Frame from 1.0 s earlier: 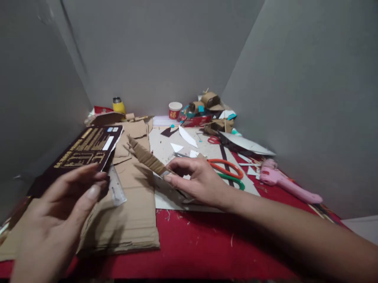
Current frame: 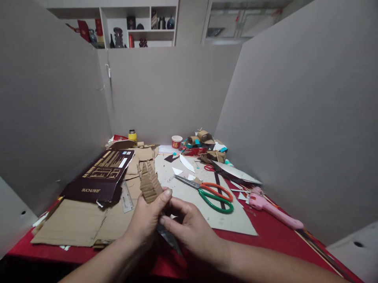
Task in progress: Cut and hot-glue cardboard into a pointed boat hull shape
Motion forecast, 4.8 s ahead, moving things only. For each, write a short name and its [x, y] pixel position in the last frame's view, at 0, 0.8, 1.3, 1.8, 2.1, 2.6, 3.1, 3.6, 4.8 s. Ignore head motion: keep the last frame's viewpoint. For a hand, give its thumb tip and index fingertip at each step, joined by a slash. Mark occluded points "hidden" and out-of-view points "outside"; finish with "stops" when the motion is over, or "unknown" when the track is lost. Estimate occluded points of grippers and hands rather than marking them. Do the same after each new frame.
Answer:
pointed cardboard hull cutout: [157, 204] [172, 253] [173, 239] [174, 236] [170, 215] [174, 214] [174, 207] [176, 205] [179, 197]
left hand: [170, 188]/[167, 187] [171, 241]/[182, 231] [166, 219]/[171, 211] [165, 211]/[168, 203] [162, 192]/[166, 189] [165, 201]/[167, 189] [166, 207]/[171, 205] [164, 211]/[170, 207] [171, 195]/[173, 195]
right hand: [159, 218]/[157, 216] [168, 214]/[156, 208] [173, 205]/[171, 211] [173, 201]/[166, 205] [172, 207]/[165, 201] [173, 204]/[171, 205] [175, 199]/[172, 201] [175, 196]/[174, 198] [178, 188]/[175, 187]

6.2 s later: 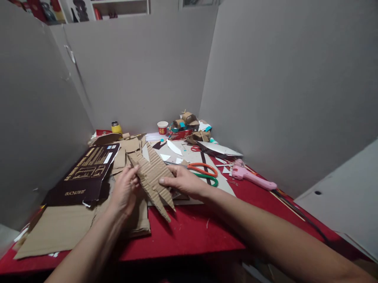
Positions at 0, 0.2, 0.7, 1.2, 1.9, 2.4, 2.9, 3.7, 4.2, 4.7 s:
pointed cardboard hull cutout: [152, 178] [163, 181] [174, 200] [168, 195] [151, 174] [164, 191] [168, 197] [170, 200] stops
small cardboard scrap with barcode: hidden hidden hidden hidden [176, 194] [203, 174] [208, 171] stops
left hand: [139, 165]/[139, 164] [128, 161]/[125, 156] [163, 182]/[161, 175] [165, 184]/[159, 186] [144, 166]/[140, 166] [159, 181]/[155, 186] [164, 187]/[161, 190] [162, 191]/[158, 191] [162, 193]/[158, 193] [165, 185]/[165, 196]
right hand: [158, 184]/[157, 179] [169, 181]/[162, 174] [179, 195]/[178, 193] [173, 184]/[172, 184] [182, 192]/[177, 192] [202, 170]/[201, 169] [174, 191]/[172, 187] [173, 190]/[175, 189] [175, 192]/[177, 191] [175, 190]/[179, 196]

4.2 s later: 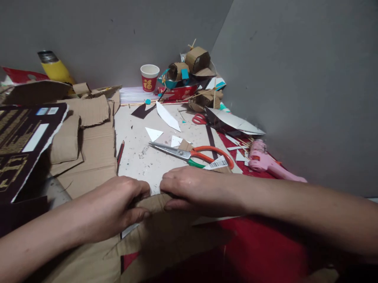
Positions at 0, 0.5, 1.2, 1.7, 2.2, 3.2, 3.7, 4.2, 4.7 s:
pointed cardboard hull cutout: [158, 228] [163, 231] [165, 242] [162, 243] [160, 241] [170, 246] [164, 200] [155, 221] [114, 216]
left hand: [146, 213]/[138, 214] [152, 205]/[152, 227] [147, 226]/[145, 240] [140, 226]/[146, 225] [141, 229]/[146, 228] [155, 230]/[154, 234] [101, 190]/[89, 138] [143, 218]/[149, 170] [114, 211]/[130, 182]
right hand: [168, 207]/[170, 203] [169, 205]/[173, 214] [177, 215]/[180, 223] [174, 211]/[181, 215] [175, 210]/[179, 215] [185, 221]/[185, 228] [187, 194]/[192, 202] [168, 224]/[143, 222] [120, 264]/[105, 222]

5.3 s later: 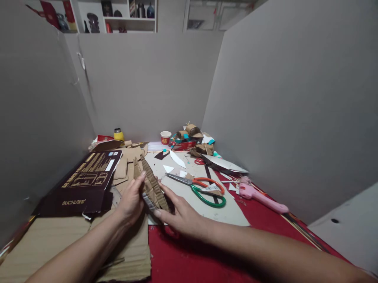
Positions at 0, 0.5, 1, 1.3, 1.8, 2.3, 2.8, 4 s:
pointed cardboard hull cutout: [151, 193] [155, 221] [160, 220] [162, 222] [163, 226] [164, 230] [164, 227] [170, 204]
left hand: [147, 173]/[153, 170] [159, 187]/[171, 188] [161, 190]/[175, 196] [166, 194]/[182, 213] [166, 194]/[177, 199] [168, 192]/[181, 199] [167, 192]/[182, 201] [176, 207]/[176, 205]
right hand: [157, 212]/[154, 182] [172, 177]/[160, 179] [174, 180]/[160, 182] [175, 181]/[164, 187] [174, 181]/[165, 187] [170, 186]/[166, 192] [171, 186]/[168, 192] [181, 173]/[178, 178]

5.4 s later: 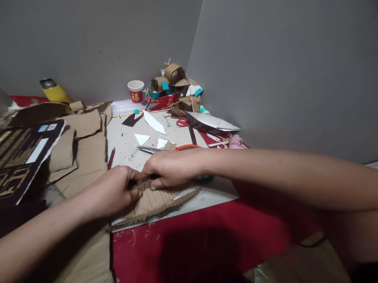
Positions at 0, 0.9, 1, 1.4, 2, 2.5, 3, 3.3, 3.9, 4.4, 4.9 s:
pointed cardboard hull cutout: [151, 201] [154, 207] [156, 207] [158, 217] [162, 212] [151, 193] [122, 244] [126, 268] [128, 267] [133, 258] [143, 259]
left hand: [139, 193]/[143, 197] [142, 195]/[140, 201] [143, 191]/[143, 200] [149, 198]/[148, 212] [144, 199]/[148, 209] [106, 163]/[106, 145] [108, 187]/[122, 169] [112, 192]/[133, 174] [124, 188]/[134, 171] [128, 188]/[141, 177] [134, 184]/[155, 185]
right hand: [154, 187]/[150, 188] [159, 190]/[159, 189] [159, 190]/[158, 188] [160, 196]/[165, 201] [167, 193]/[168, 197] [174, 183]/[176, 187] [146, 240]/[143, 236] [127, 198]/[112, 196] [126, 201]/[113, 188] [125, 197]/[113, 191] [132, 190]/[116, 181]

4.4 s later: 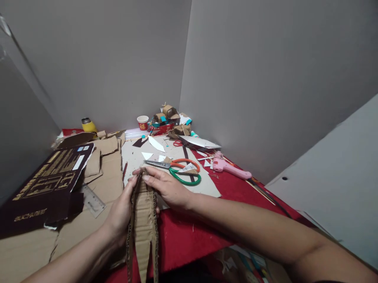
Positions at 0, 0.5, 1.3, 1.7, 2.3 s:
pointed cardboard hull cutout: [144, 220] [149, 222] [152, 204] [156, 215] [153, 221]
left hand: [141, 179]/[148, 177] [144, 176]/[158, 183] [147, 177]/[167, 184] [146, 175]/[151, 167] [144, 178]/[152, 173]
right hand: [140, 178]/[134, 177] [144, 177]/[135, 173] [154, 159]/[151, 165] [147, 166]/[149, 175] [150, 169]/[137, 186]

